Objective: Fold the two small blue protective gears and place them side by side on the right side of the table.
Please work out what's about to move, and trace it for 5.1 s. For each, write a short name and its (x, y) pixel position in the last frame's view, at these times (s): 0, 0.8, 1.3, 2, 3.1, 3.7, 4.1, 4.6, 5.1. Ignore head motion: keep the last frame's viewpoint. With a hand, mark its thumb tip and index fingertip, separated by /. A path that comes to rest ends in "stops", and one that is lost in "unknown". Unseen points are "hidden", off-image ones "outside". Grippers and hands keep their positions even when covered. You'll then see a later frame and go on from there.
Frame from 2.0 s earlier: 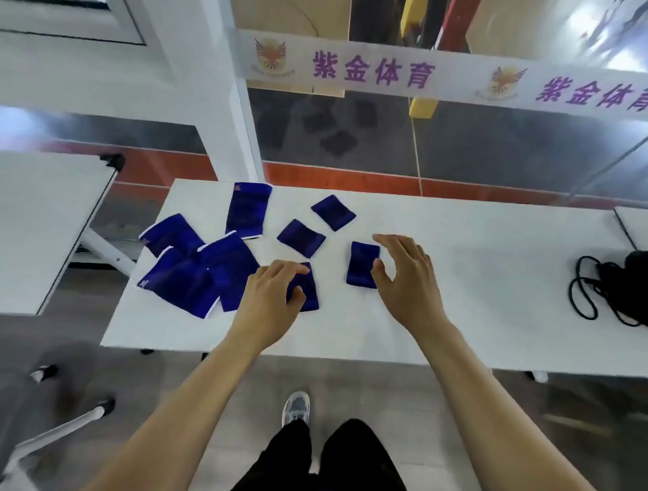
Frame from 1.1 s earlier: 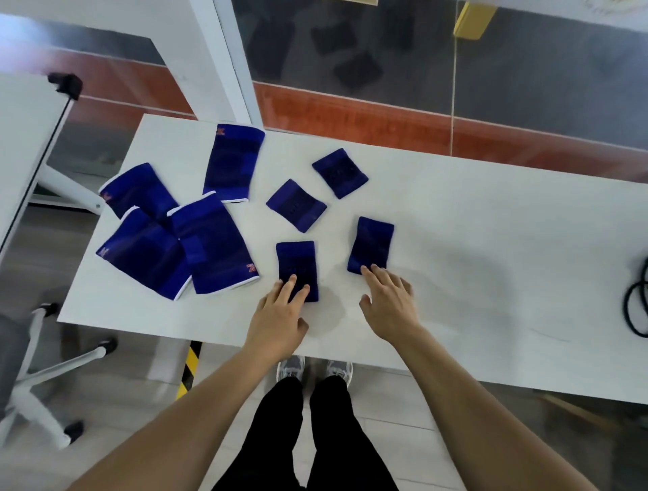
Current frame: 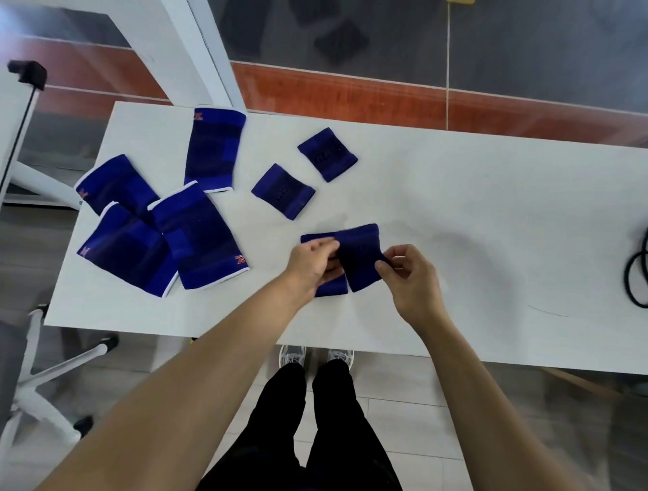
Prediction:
small blue wrist support: (326, 278) (326, 278) (324, 276) (320, 272) (326, 266) (322, 256) (323, 257) (335, 247) (401, 200)
small blue wrist support: (357, 255) (324, 265) (320, 266) (320, 270) (326, 255) (321, 253) (323, 255) (335, 245) (402, 197)
left hand: (336, 245)/(340, 244) (307, 247)/(302, 253) (300, 258)/(297, 257) (302, 302)/(312, 280) (311, 265)/(305, 258) (306, 258)/(303, 246) (300, 259)/(304, 250) (316, 258)/(319, 246) (380, 209)/(386, 198)
right hand: (381, 262)/(385, 259) (344, 277)/(349, 281) (342, 278)/(349, 278) (336, 316)/(329, 273) (344, 270)/(344, 280) (337, 258)/(341, 269) (336, 256)/(349, 266) (351, 269)/(343, 252) (416, 227)/(411, 204)

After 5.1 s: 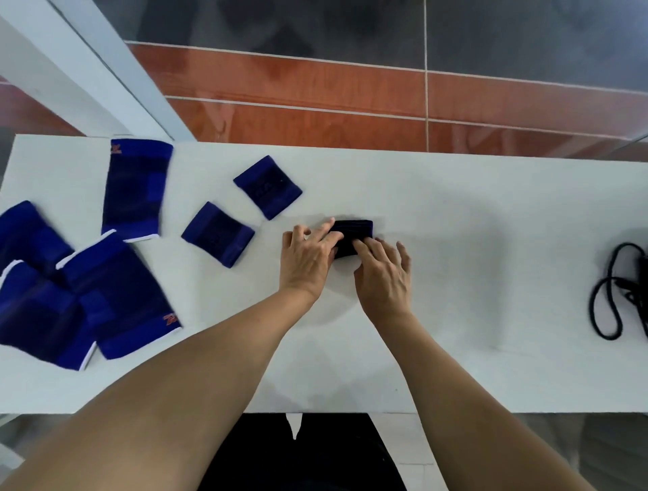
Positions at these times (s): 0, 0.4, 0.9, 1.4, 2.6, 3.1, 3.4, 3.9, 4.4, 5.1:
small blue wrist support: (351, 237) (366, 213) stops
small blue wrist support: (351, 235) (366, 210) hidden hidden hidden hidden hidden hidden hidden hidden
small blue wrist support: (218, 234) (218, 234) (222, 236) (239, 265) hidden hidden hidden (252, 307) (246, 292) (253, 273)
small blue wrist support: (267, 186) (267, 186) (268, 186) (300, 256) (245, 269) (245, 271) (240, 273) (250, 283) (244, 270) (255, 270)
left hand: (328, 248)/(335, 235) (322, 235)/(339, 212) (243, 290)/(230, 253) (256, 315)/(242, 281) (212, 258)/(207, 253) (211, 260)/(203, 252) (217, 297)/(211, 277) (225, 324)/(234, 297) (229, 303)/(231, 289) (231, 278)/(236, 259)
right hand: (369, 267)/(362, 241) (378, 239)/(373, 219) (285, 229)/(277, 200) (319, 278)/(322, 253) (262, 273)/(267, 264) (261, 274)/(268, 267) (265, 278)/(268, 275) (271, 286)/(275, 291) (266, 295)/(262, 283) (267, 269)/(276, 259)

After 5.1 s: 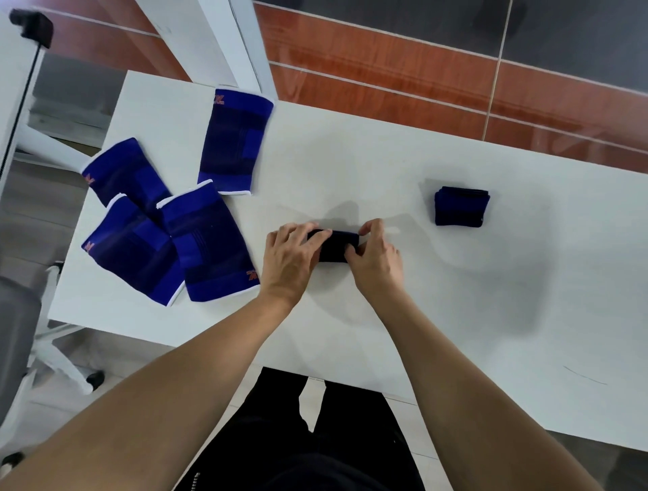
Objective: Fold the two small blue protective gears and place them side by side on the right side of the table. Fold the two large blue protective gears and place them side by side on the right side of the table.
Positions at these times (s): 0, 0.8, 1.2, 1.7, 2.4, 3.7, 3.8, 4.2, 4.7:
small blue wrist support: (335, 246) (396, 201) (407, 190) stops
small blue wrist support: (335, 243) (397, 198) (408, 187) hidden hidden hidden hidden hidden hidden
large blue white-trimmed support sleeve: (208, 242) (208, 242) (208, 242) (208, 242) (227, 252) (314, 259) stops
large blue white-trimmed support sleeve: (135, 250) (135, 250) (135, 250) (135, 250) (135, 250) (183, 289) (202, 295) (219, 299) (251, 305)
left hand: (313, 247)/(322, 229) (359, 203)/(392, 166) (381, 191)/(401, 158) (305, 258)/(308, 230) (235, 334)/(244, 294) (229, 338)/(230, 303) (248, 333)/(249, 297) (219, 295)/(231, 267) (213, 285)/(215, 257)
right hand: (351, 245)/(362, 236) (402, 241)/(412, 204) (413, 226)/(422, 191) (394, 241)/(392, 213) (275, 314)/(260, 285) (318, 331)/(318, 300) (317, 331)/(316, 300) (311, 332)/(307, 305) (270, 343)/(289, 341)

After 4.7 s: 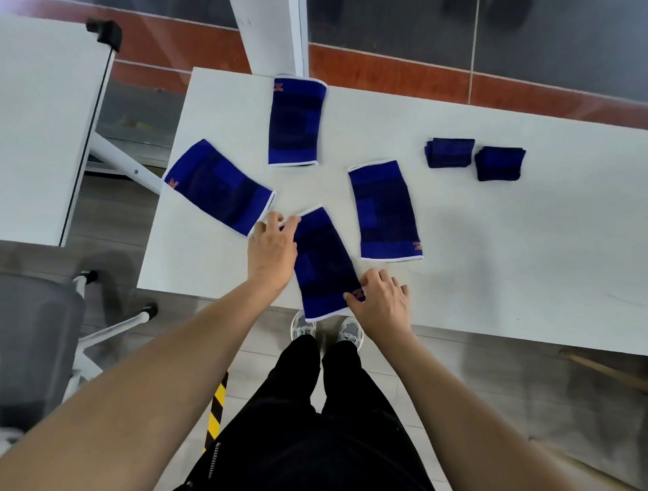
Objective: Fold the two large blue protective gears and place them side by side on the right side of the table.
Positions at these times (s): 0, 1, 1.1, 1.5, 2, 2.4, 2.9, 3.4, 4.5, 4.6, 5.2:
large blue white-trimmed support sleeve: (385, 211) hidden hidden hidden hidden (384, 254) (378, 251) (377, 221) (387, 182) (389, 171) (391, 157)
large blue white-trimmed support sleeve: (323, 263) (385, 205) (386, 208) (383, 212) (382, 211) (380, 212) (372, 213) (374, 197) hidden hidden hidden
left hand: (292, 244)/(293, 219) (363, 161)/(364, 157) (364, 162)/(365, 159) (361, 169)/(364, 163) (342, 248)/(373, 226) (354, 251)/(368, 230) (356, 252)/(363, 241) (357, 211)/(347, 225) (376, 195)/(379, 166) (378, 183)/(381, 154) (336, 164)/(334, 146)
right hand: (349, 291)/(365, 289) (423, 238)/(424, 240) (422, 239)/(425, 242) (422, 248)/(426, 248) (418, 243)/(420, 250) (420, 244)/(418, 239) (403, 247)/(400, 237) (405, 220)/(402, 234) (398, 202)/(403, 177) (400, 190)/(405, 166) (407, 177)/(407, 155)

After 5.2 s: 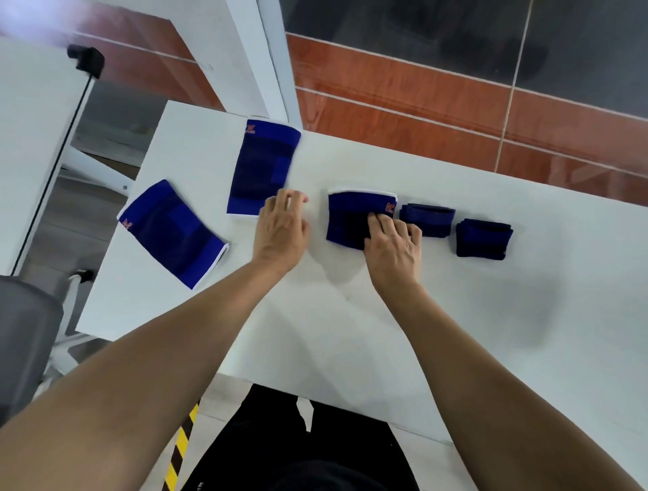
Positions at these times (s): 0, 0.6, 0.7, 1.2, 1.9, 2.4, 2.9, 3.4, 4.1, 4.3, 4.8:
large blue white-trimmed support sleeve: (262, 167) (263, 242) (262, 264) (279, 293) (294, 274) (296, 271) (296, 271) (296, 271) hidden hidden hidden
large blue white-trimmed support sleeve: (172, 234) (172, 234) (172, 234) (172, 234) (168, 244) (208, 316) (216, 329) (257, 317) (298, 271) (299, 269) (291, 269)
left hand: (293, 224)/(295, 203) (264, 329)/(262, 294) (253, 355)/(252, 322) (219, 333)/(225, 299) (196, 319)/(197, 287) (203, 297)/(210, 268) (196, 306)/(187, 287) (218, 274)/(219, 271) (264, 221)/(267, 220) (266, 221)/(265, 220) (241, 298)/(269, 280)
right hand: (375, 243)/(377, 218) (318, 288)/(303, 253) (306, 296)/(289, 259) (294, 351)/(302, 320) (284, 344)/(292, 312) (262, 354)/(264, 335) (226, 374)/(243, 365) (294, 355)/(291, 353) (333, 307)/(335, 312) (333, 306)/(337, 311) (324, 308)/(330, 309)

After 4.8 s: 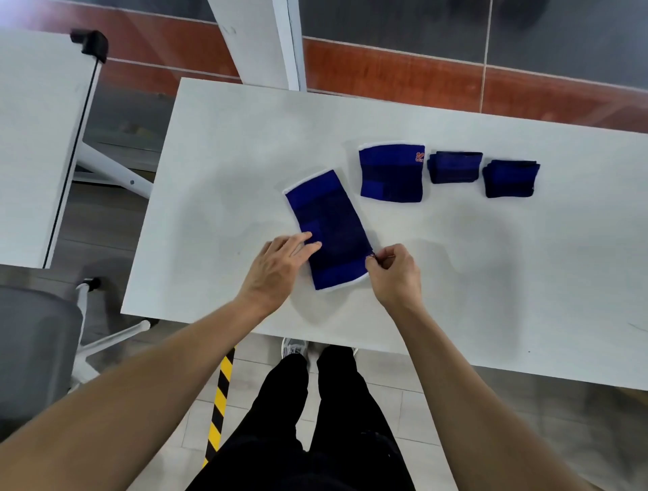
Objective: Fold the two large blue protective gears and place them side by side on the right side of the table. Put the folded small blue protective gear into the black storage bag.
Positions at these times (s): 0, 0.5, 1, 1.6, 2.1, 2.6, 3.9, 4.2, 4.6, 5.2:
small blue wrist support: (455, 167) (455, 167) (455, 167) (455, 167) (455, 167) (455, 167) (455, 167) (455, 167) (455, 167) (467, 183)
large blue white-trimmed support sleeve: hidden (326, 286) (324, 264) (323, 255) (322, 261) (348, 259) (396, 169) (393, 173) (385, 169) (385, 169)
large blue white-trimmed support sleeve: (329, 229) (325, 244) (322, 236) (323, 231) (321, 237) (350, 235) hidden hidden hidden hidden
left hand: (286, 261)/(311, 240) (300, 285)/(308, 266) (294, 259)/(288, 265) (296, 240)/(285, 252) (297, 262)/(292, 264) (325, 257)/(322, 255) (381, 172)/(389, 143) (383, 174)/(388, 146) (414, 157)/(422, 133) (450, 188)/(462, 167)
right hand: (371, 258)/(376, 259) (378, 289)/(371, 265) (350, 270)/(349, 280) (348, 250)/(352, 272) (355, 261)/(355, 263) (379, 249)/(373, 253) (411, 172)/(418, 142) (407, 179)/(411, 152) (476, 164)/(473, 142) (513, 189)/(507, 166)

